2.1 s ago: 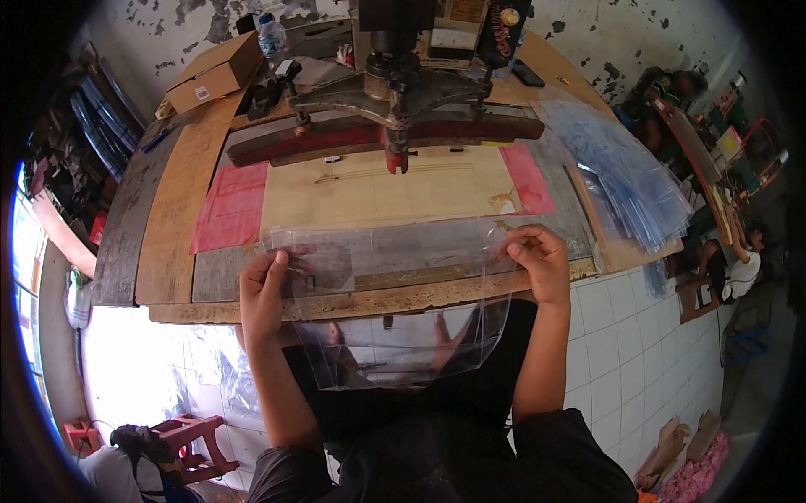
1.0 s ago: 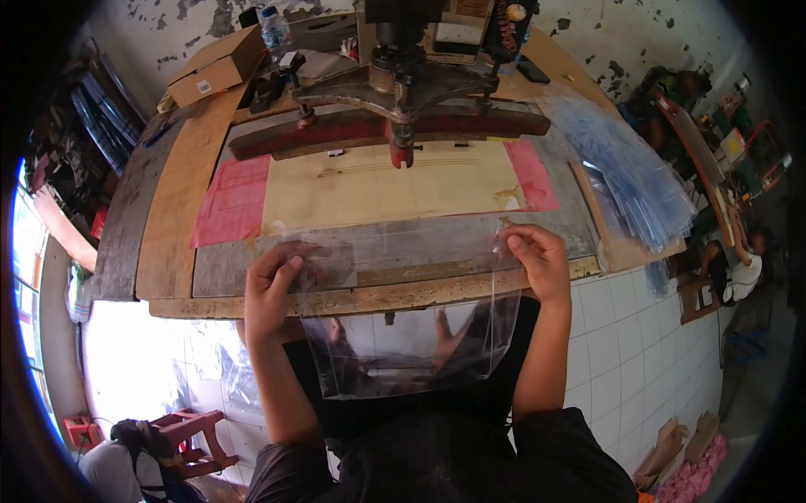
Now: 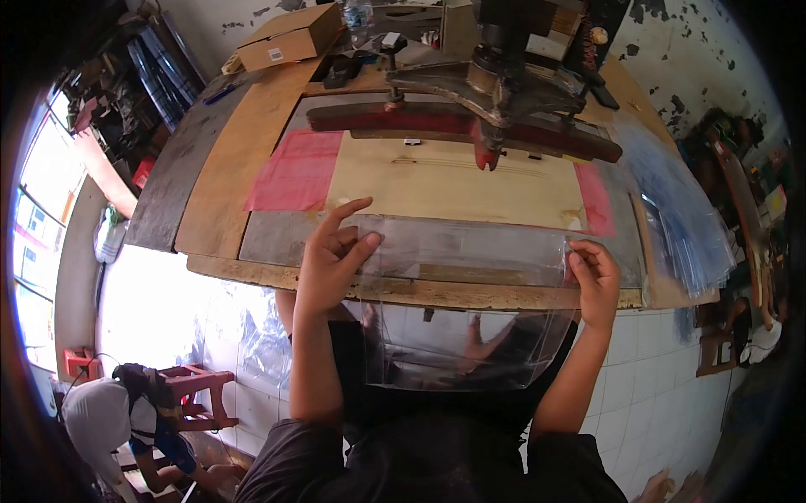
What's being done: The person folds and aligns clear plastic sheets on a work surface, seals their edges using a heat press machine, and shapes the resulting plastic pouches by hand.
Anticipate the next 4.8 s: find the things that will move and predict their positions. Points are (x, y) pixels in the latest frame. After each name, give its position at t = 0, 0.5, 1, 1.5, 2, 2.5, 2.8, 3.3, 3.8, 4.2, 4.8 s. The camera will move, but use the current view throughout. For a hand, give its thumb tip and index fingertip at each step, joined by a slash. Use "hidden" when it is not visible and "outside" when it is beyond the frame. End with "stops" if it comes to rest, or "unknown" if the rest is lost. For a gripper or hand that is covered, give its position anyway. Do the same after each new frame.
clear plastic sheet: (466, 306) (465, 308) (462, 309) (480, 324) (489, 317) (489, 310) stops
left hand: (375, 238)/(366, 202) (375, 238)/(371, 205) (375, 235)/(367, 211) (405, 261)/(401, 238) (456, 298)/(469, 259) unknown
right hand: (572, 255)/(571, 244) (572, 254)/(571, 242) (563, 252)/(562, 241) (579, 262)/(578, 250) (582, 273)/(567, 256) (580, 272)/(563, 256) (519, 300)/(520, 262) (512, 300)/(514, 262) (542, 302)/(547, 270) (539, 302)/(548, 268) (537, 299)/(558, 257)

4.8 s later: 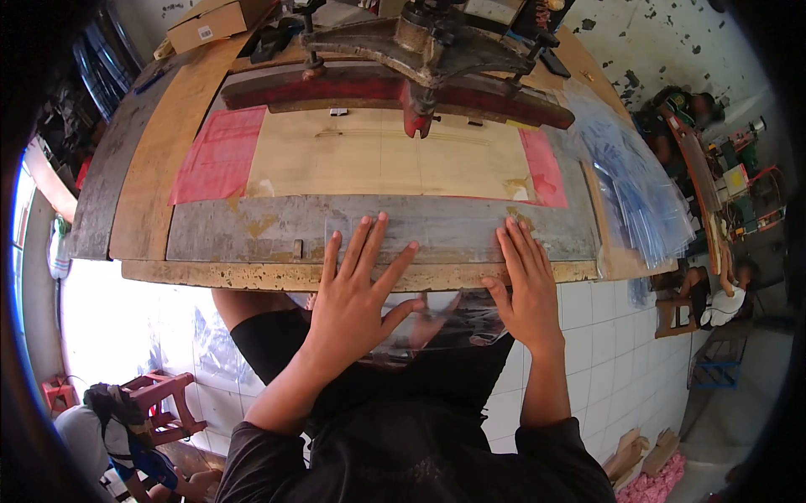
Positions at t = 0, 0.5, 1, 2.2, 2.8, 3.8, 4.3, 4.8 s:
clear plastic sheet: (428, 289) (428, 292) (426, 290) (429, 289) (427, 291) (430, 294) (452, 316) (415, 339)
right hand: (482, 277)/(503, 231) (436, 295)/(447, 244) (468, 289)/(473, 249) (490, 272)/(502, 231) (496, 276)/(512, 232) (539, 262)/(552, 248) (589, 288)/(606, 271) (494, 309)/(501, 274)

